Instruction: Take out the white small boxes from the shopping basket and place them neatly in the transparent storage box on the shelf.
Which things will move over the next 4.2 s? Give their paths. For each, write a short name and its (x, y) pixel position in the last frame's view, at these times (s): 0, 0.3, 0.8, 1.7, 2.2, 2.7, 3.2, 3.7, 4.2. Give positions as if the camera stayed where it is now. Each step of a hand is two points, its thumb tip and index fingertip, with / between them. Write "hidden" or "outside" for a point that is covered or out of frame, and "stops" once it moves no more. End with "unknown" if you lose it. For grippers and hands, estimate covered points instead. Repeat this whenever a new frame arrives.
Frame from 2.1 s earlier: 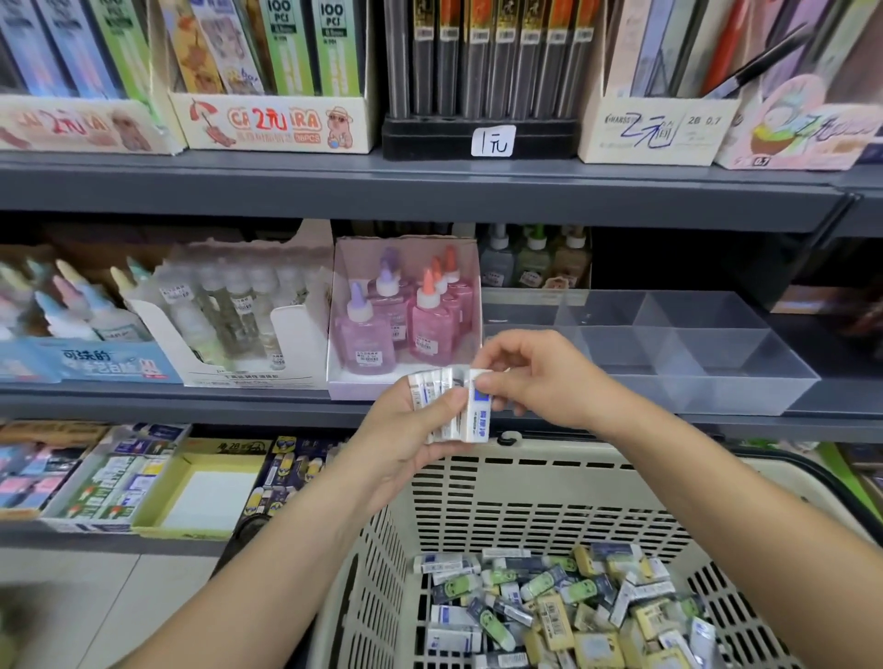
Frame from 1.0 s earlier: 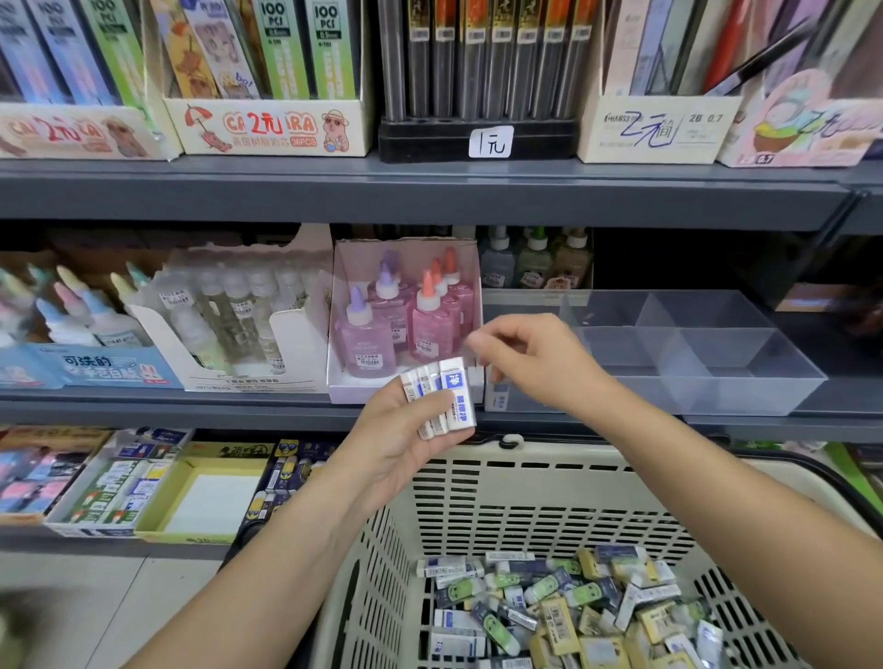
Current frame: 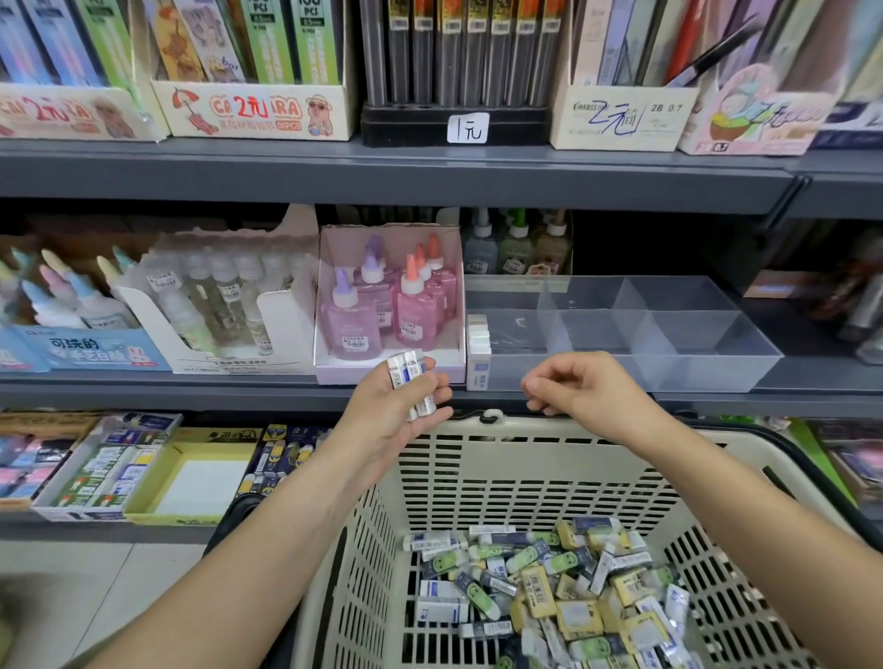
beige shopping basket: (566, 552) (568, 561) (569, 597) outside (593, 666) (555, 523) stops
bunch of small white boxes: (411, 383) (412, 388) (411, 398) (409, 475) (428, 451) hidden hidden hidden hidden
small white eraser box: hidden hidden hidden hidden hidden (474, 437) (499, 290) (493, 297) (491, 294)
small white eraser box: hidden hidden hidden hidden hidden (439, 424) (403, 381) (401, 376) (403, 373)
left hand: (436, 375)/(435, 363) (437, 377)/(437, 366) (435, 399)/(428, 390) (434, 476)/(433, 467) (452, 458)/(456, 426) (463, 421)/(478, 418) (422, 378)/(433, 385) (422, 374)/(432, 380) (423, 371)/(433, 379)
right hand: (525, 382)/(521, 391) (545, 413)/(540, 420) (548, 427)/(545, 429) (568, 500)/(560, 496) (567, 473)/(561, 469) (489, 394)/(482, 399) (519, 275)/(506, 270) (514, 277)/(500, 272) (511, 275)/(498, 270)

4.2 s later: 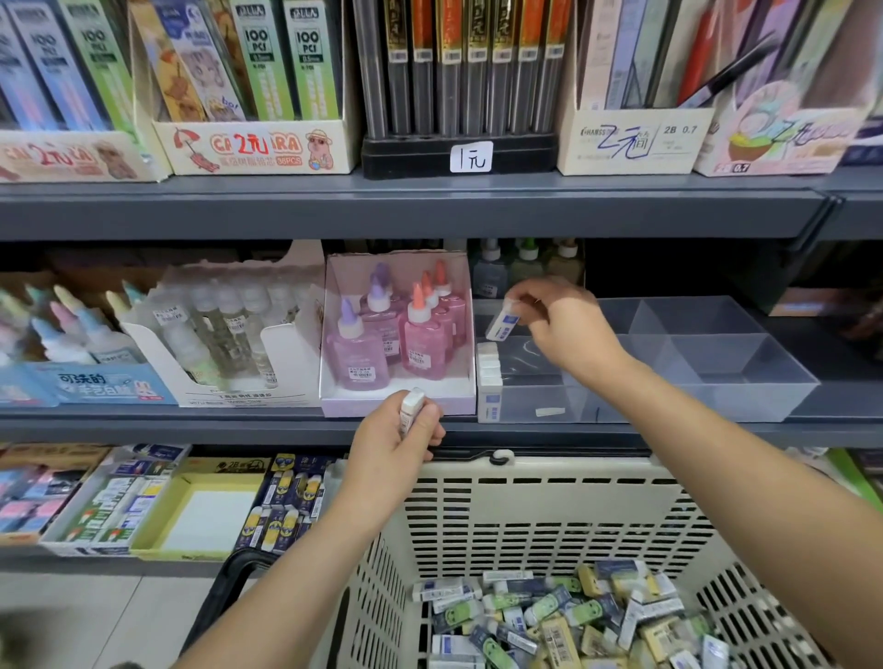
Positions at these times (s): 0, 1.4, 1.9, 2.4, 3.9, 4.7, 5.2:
small white eraser box: (502, 321) (488, 350) hidden hidden hidden hidden hidden
small white eraser box: (410, 410) (414, 414) (431, 419) (506, 368) (512, 398) stops
bunch of small white boxes: hidden hidden hidden hidden hidden (579, 613) (545, 624)
left hand: (431, 406)/(442, 415) (438, 410)/(452, 415) (446, 414)/(456, 403) (445, 414)/(458, 402) (566, 615)/(558, 615) (587, 627)/(591, 618) (572, 629)/(558, 607)
right hand: (522, 302)/(509, 297) (505, 341)/(491, 339) (511, 333)/(501, 336) (510, 343)/(513, 348) outside (613, 600)/(603, 588) (677, 626)/(669, 594)

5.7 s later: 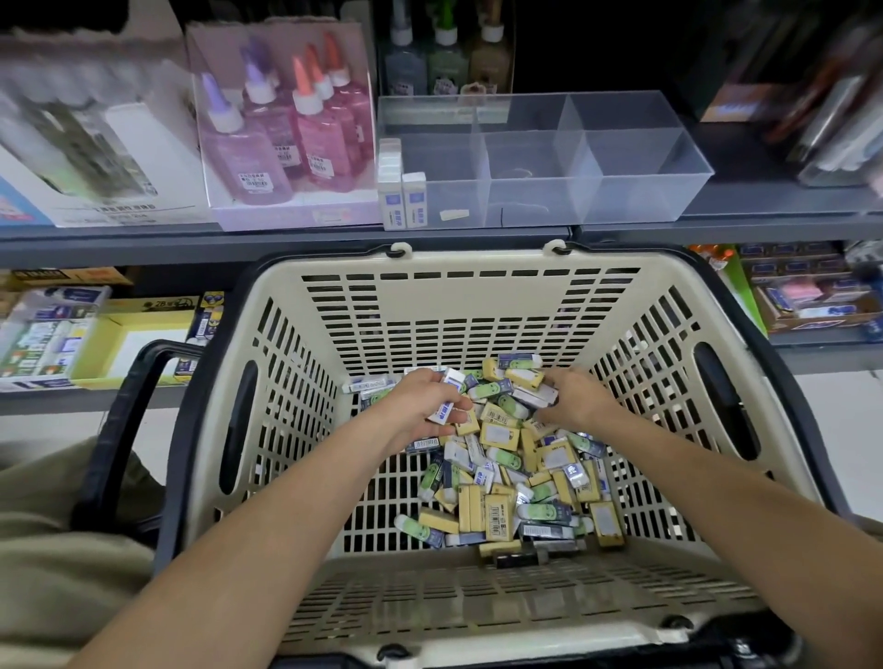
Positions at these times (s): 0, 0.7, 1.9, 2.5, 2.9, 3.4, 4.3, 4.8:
bunch of small white boxes: (446, 397) (448, 389) (432, 396) (437, 396) (462, 383) (459, 370) (452, 380) (448, 387)
small white eraser box: hidden hidden hidden (555, 402) (501, 356) hidden hidden hidden
left hand: (460, 398)/(449, 382) (477, 376)/(469, 376) (462, 378)/(453, 377) (466, 387)/(461, 382) (487, 376)/(487, 370) (484, 365)/(475, 354) (472, 372)/(459, 360) (473, 384)/(464, 372)
right hand: (533, 414)/(547, 394) (465, 410)/(467, 403) (554, 405)/(561, 396) (574, 400)/(571, 392) (489, 386)/(484, 375) (488, 384)/(467, 382) (580, 470)/(591, 472) (537, 417)/(533, 406)

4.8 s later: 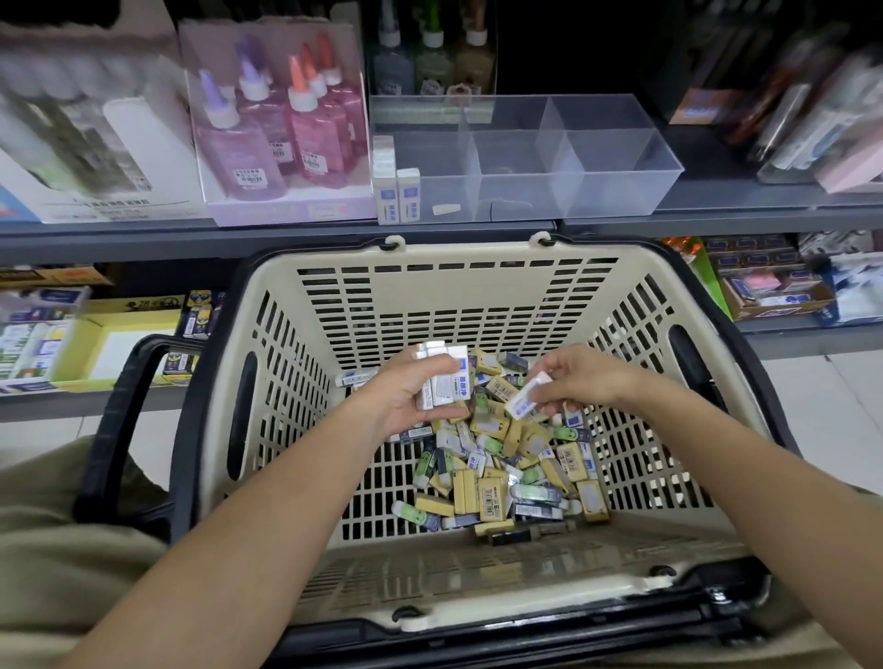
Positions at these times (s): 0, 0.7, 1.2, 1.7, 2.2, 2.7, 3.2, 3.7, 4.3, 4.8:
bunch of small white boxes: (443, 375) (451, 385) (449, 386) (445, 378) (423, 319) (318, 232) (307, 217) (337, 194) (339, 174) (334, 167)
small white eraser box: hidden hidden hidden hidden (501, 366) (454, 182) (409, 174) hidden hidden hidden
small white eraser box: hidden hidden hidden hidden hidden hidden hidden (359, 195) (428, 108) hidden
left hand: (467, 371)/(457, 361) (483, 386)/(470, 373) (482, 385)/(471, 374) (475, 376)/(464, 365) (459, 316)/(442, 296) (358, 222)/(332, 196) (340, 206)/(320, 187) (368, 177)/(361, 171) (354, 156)/(348, 143) (357, 145)/(349, 138)
right hand: (528, 400)/(523, 391) (579, 451)/(572, 443) (536, 445)/(549, 445) (522, 445)/(538, 448) (507, 357)/(504, 355) (475, 173)/(472, 167) (410, 156)/(405, 174) (382, 135)/(374, 148) (436, 87)/(432, 81) (384, 117)/(386, 132)

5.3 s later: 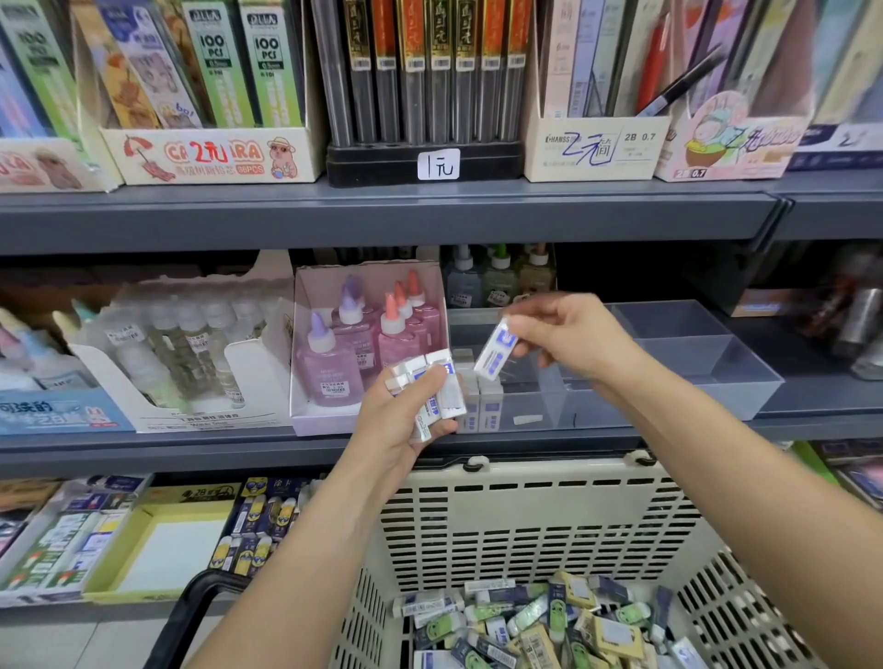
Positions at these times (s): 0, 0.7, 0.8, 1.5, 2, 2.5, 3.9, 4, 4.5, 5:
bunch of small white boxes: (428, 392) (425, 393) (421, 394) (417, 394) (420, 393) (423, 399) (419, 399) (419, 398) (415, 407) hidden
small white eraser box: hidden (451, 384) (459, 383) (481, 343) (487, 355) hidden hidden hidden hidden hidden
small white eraser box: hidden hidden hidden hidden hidden (447, 393) (484, 355) (484, 356) hidden hidden
small white eraser box: hidden hidden hidden hidden hidden hidden hidden hidden (437, 384) (507, 349)
left hand: (445, 369)/(437, 364) (447, 383)/(442, 364) (451, 378)/(448, 365) (444, 377)/(433, 369) (442, 375)/(430, 367) (452, 371)/(454, 373) (440, 388)/(430, 375) (440, 388)/(430, 375) (448, 380)/(443, 369) (438, 365)/(438, 373)
right hand: (508, 323)/(498, 319) (459, 337)/(466, 359) (454, 345)/(453, 358) (507, 330)/(500, 322) (488, 339)/(476, 337) (451, 362)/(455, 372) (491, 347)/(480, 348) (492, 349)/(480, 344) (477, 337)/(478, 353) (520, 323)/(513, 326)

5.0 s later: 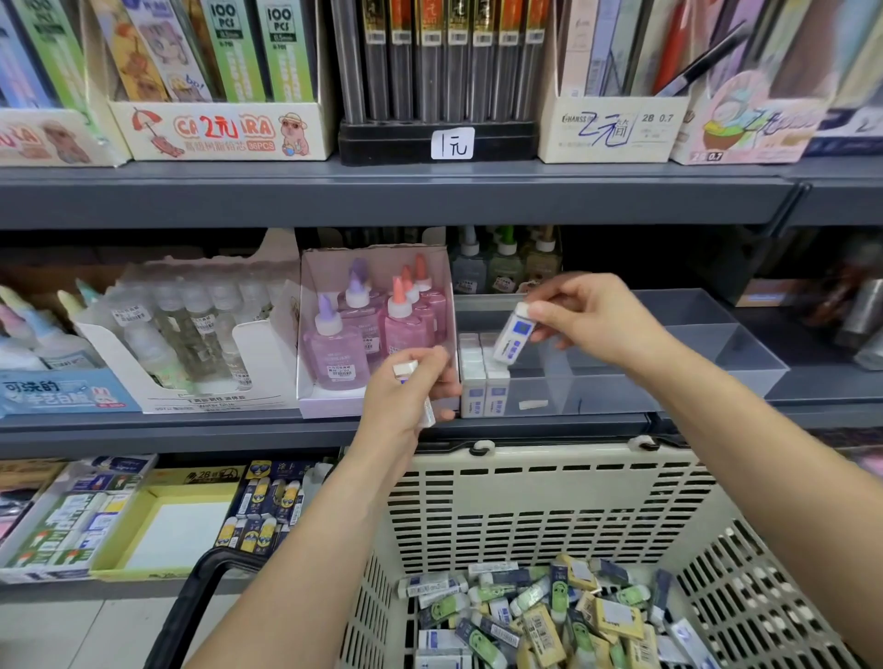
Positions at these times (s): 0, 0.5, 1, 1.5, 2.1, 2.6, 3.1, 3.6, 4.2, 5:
small white eraser box: (515, 334) (516, 391) stops
small white eraser box: (415, 392) (438, 385) (483, 394) (495, 373) (517, 371) hidden hidden hidden hidden hidden
small white eraser box: (694, 644) (694, 644) (694, 644) (694, 644) (694, 644) (694, 644) (720, 667) (723, 658) outside (619, 561)
left hand: (445, 348)/(445, 357) (437, 367)/(444, 360) (476, 379)/(479, 358) (475, 373)/(498, 368) (476, 392)/(461, 358) (522, 441)/(527, 424) outside/(703, 647) outside/(719, 661) outside (659, 589)/(663, 580)
right hand: (528, 308)/(521, 311) (521, 359)/(510, 366) (469, 363)/(476, 364) (518, 355)/(489, 344) (521, 354)/(508, 357) (608, 409)/(586, 390) (756, 604)/(735, 610) (752, 574)/(733, 585) (751, 579)/(735, 591) (717, 631)/(717, 632)

